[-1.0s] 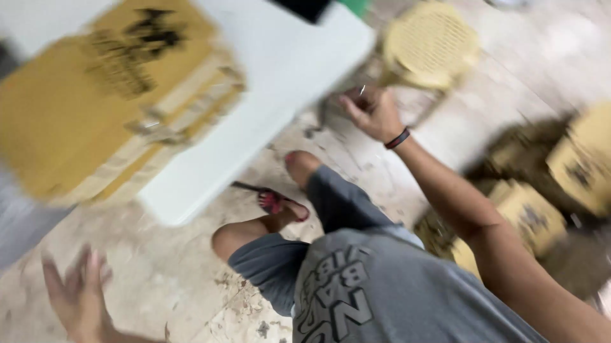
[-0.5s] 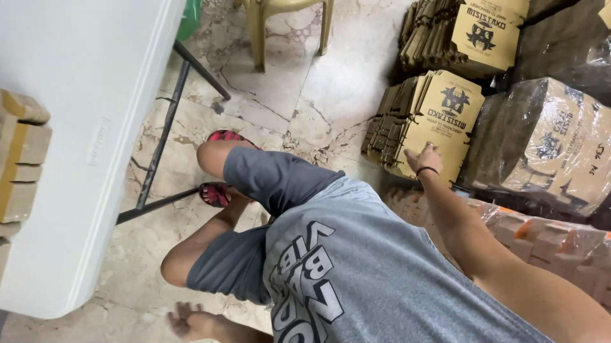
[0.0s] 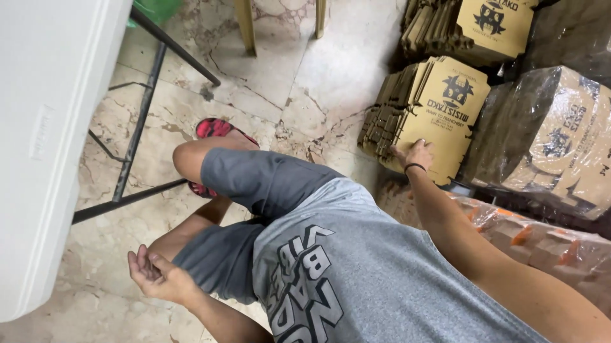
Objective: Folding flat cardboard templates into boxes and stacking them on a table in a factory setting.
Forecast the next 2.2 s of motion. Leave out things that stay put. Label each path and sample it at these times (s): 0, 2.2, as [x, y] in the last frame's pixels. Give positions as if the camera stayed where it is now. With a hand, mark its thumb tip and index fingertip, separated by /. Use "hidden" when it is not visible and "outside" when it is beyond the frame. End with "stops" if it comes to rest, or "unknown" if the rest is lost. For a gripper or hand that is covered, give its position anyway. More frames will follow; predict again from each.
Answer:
left hand: [151, 257]/[129, 254] [149, 257]/[143, 250]

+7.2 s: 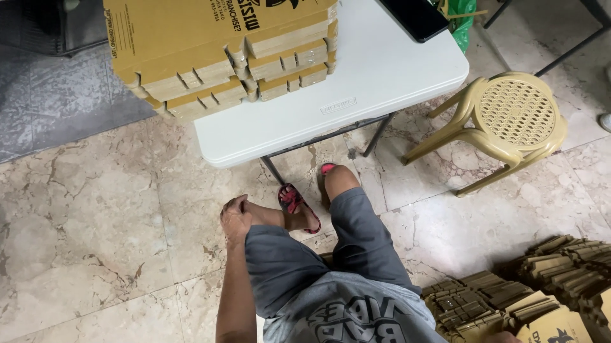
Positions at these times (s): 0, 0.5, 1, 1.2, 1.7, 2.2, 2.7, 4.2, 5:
bundle of flat printed cardboard templates: hidden hidden outside [588, 311] [441, 209] [338, 229] [315, 154] [234, 32] [235, 24]
left hand: [244, 206]/[246, 195] [260, 195]/[262, 184] [472, 333]/[501, 281] outside/[562, 329] [348, 214]/[394, 219] [261, 260]/[263, 252] [211, 198]/[201, 194] [103, 57]/[90, 44] [144, 100]/[128, 88]

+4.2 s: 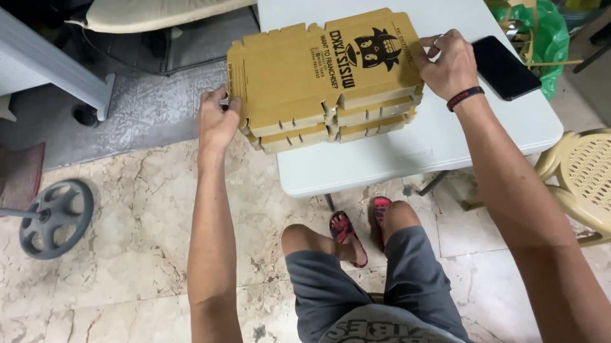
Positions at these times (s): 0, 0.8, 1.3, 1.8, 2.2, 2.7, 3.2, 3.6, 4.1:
bundle of flat printed cardboard templates: [325, 71] [330, 65] [330, 62] [280, 67] stops
left hand: [234, 97]/[224, 84] [264, 137]/[250, 124] [266, 138]/[243, 132] [246, 170]/[212, 140] [302, 228]/[281, 223] [322, 229]/[298, 219] [310, 227]/[285, 217] [302, 227]/[280, 217] [297, 230]/[278, 219]
right hand: [421, 51]/[420, 47] [425, 80]/[432, 69] [426, 80]/[433, 70] [502, 126]/[501, 121] outside outside [376, 211]/[385, 207] [372, 212]/[381, 205] [430, 241]/[435, 232]

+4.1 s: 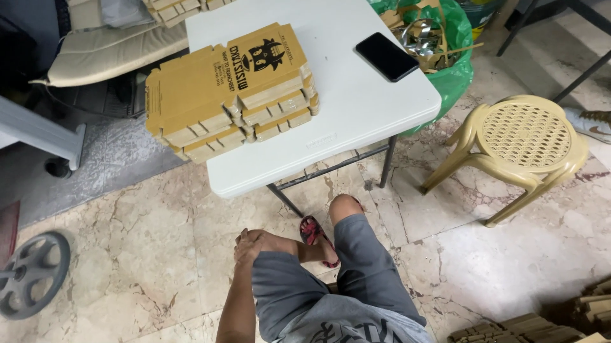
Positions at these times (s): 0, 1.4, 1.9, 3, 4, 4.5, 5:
bundle of flat printed cardboard templates: hidden outside [531, 268] [311, 255] [307, 249] [280, 260] [292, 266]
left hand: [264, 234]/[246, 228] [270, 239]/[267, 224] [324, 197]/[347, 194] [246, 278]/[249, 256] [268, 269]/[259, 258] [247, 265]/[245, 263] [257, 269]/[268, 266]
right hand: [376, 217]/[382, 208] [332, 229]/[335, 221] [492, 302]/[495, 292] [382, 266]/[381, 243] [373, 244]/[390, 249] [326, 225]/[352, 233] [290, 221]/[301, 209]

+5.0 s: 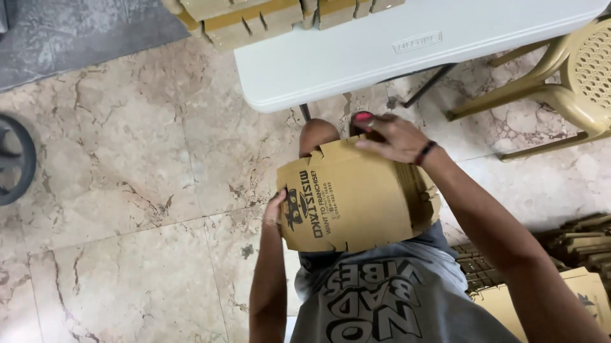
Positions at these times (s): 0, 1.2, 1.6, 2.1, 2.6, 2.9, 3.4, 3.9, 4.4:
bundle of flat printed cardboard templates: [351, 195] [369, 217] [372, 223] [367, 226] [374, 231] [377, 223] [385, 228] stops
left hand: [286, 186]/[294, 182] [287, 188]/[265, 162] [324, 165]/[333, 188] [307, 166]/[315, 172] [315, 166]/[320, 179] [306, 168]/[320, 193] [302, 174]/[315, 204] [294, 177]/[310, 202] [295, 178]/[311, 201]
right hand: [358, 142]/[367, 126] [344, 179]/[370, 164] [342, 199]/[356, 183] [325, 205]/[351, 183] [327, 209]/[351, 184] [364, 182]/[375, 159] [437, 227]/[425, 224] [437, 233]/[441, 235] [436, 220]/[426, 211]

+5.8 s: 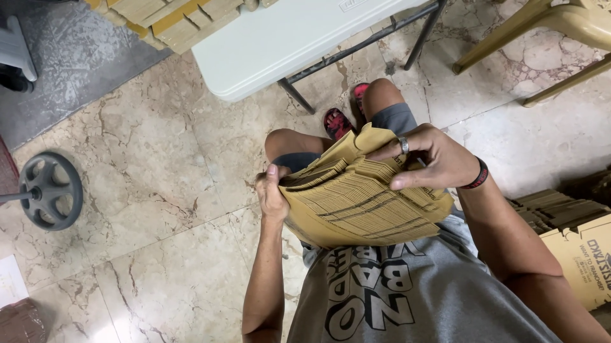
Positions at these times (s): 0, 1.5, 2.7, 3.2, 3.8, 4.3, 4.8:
bundle of flat printed cardboard templates: [359, 194] [358, 195] [355, 192] [355, 192] [347, 192] [332, 195] [332, 196]
right hand: [391, 182]/[367, 158] [384, 177]/[364, 151] [382, 173]/[362, 157] [376, 188]/[358, 152] [375, 162]/[355, 155] [368, 200]/[347, 152] [368, 180]/[352, 152]

